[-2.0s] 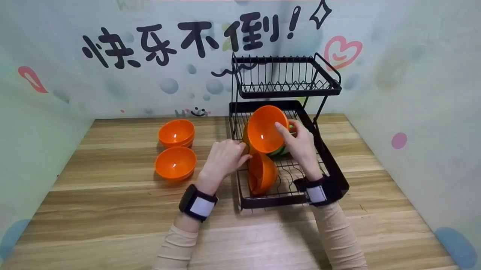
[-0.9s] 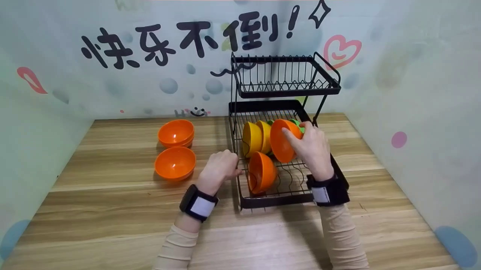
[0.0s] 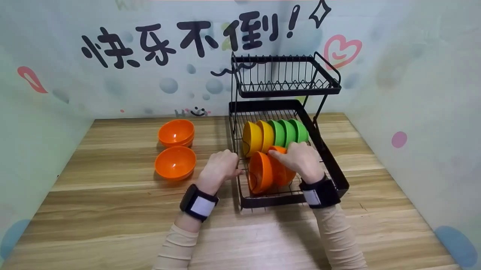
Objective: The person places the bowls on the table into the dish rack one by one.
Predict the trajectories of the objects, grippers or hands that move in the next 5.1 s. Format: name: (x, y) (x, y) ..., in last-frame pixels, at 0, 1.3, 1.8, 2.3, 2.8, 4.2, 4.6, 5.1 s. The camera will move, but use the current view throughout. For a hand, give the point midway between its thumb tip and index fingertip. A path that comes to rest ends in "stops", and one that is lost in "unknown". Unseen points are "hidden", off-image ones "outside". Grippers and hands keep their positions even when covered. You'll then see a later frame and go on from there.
orange plastic bowl: (175, 163) (175, 163) (172, 163) (173, 163) (177, 166) (253, 132) (261, 132) (267, 133)
left hand: (236, 166) (211, 152) (197, 153) (197, 156) (201, 154) (251, 146) (257, 146) (264, 148)
right hand: (278, 151) (273, 155) (272, 149) (274, 143) (275, 143) (272, 120) (272, 121) (277, 120)

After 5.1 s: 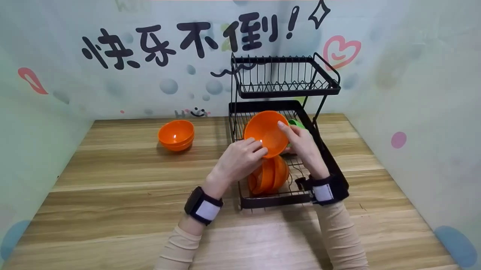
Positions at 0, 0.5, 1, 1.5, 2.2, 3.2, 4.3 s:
orange plastic bowl: (267, 133) (280, 133) (297, 136) (303, 144) (296, 160) (289, 170) (291, 170)
left hand: (264, 148) (250, 152) (236, 163) (234, 164) (234, 164) (236, 163) (206, 136)
right hand: (276, 121) (289, 120) (302, 121) (305, 131) (295, 144) (286, 154) (286, 151)

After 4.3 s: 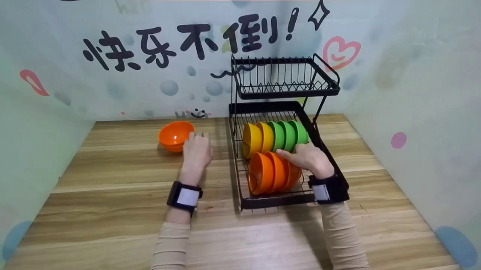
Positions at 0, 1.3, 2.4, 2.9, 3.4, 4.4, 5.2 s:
orange plastic bowl: (177, 133) (177, 135) (216, 122) (242, 124) (262, 129) (278, 133) (288, 132)
left hand: (207, 137) (180, 140) (214, 132) (236, 137) (253, 142) (267, 145) (235, 128)
right hand: (286, 152) (287, 147) (284, 124) (281, 121) (278, 121) (283, 121) (296, 118)

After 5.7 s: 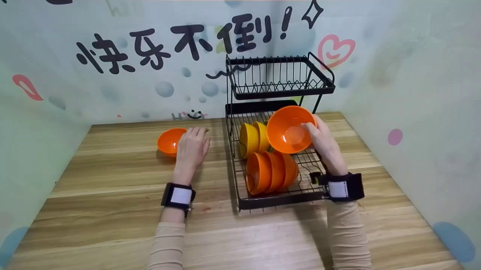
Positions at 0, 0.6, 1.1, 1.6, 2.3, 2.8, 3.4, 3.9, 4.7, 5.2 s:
orange plastic bowl: (291, 130) (306, 133) (310, 143) (304, 155) (300, 165) (300, 168) stops
orange plastic bowl: (171, 142) (174, 140) (175, 140) (175, 141) (175, 142) (176, 141) (177, 142) (181, 143) (215, 129) (241, 130)
left hand: (207, 129) (191, 140) (185, 146) (184, 147) (184, 148) (185, 148) (184, 149) (188, 147) (214, 140) (237, 142)
right hand: (300, 115) (317, 114) (318, 120) (306, 131) (297, 142) (294, 145) (291, 144) (290, 142) (283, 123) (276, 122)

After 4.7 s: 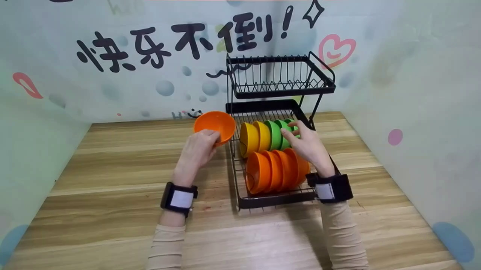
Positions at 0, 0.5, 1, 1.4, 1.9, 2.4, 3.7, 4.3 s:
orange plastic bowl: (215, 127) (242, 129) (256, 133) (264, 135) (269, 136) (273, 137) (289, 135) (304, 133)
left hand: (214, 139) (238, 141) (252, 145) (259, 148) (264, 150) (266, 152) (261, 144) (248, 147)
right hand: (283, 123) (277, 121) (273, 123) (275, 121) (278, 122) (280, 122) (300, 117) (317, 113)

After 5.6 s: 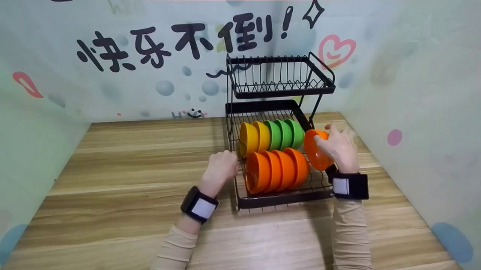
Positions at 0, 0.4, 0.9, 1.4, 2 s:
orange plastic bowl: (319, 149) (314, 159) (311, 165) stops
right hand: (320, 127) (310, 139) (303, 142) stops

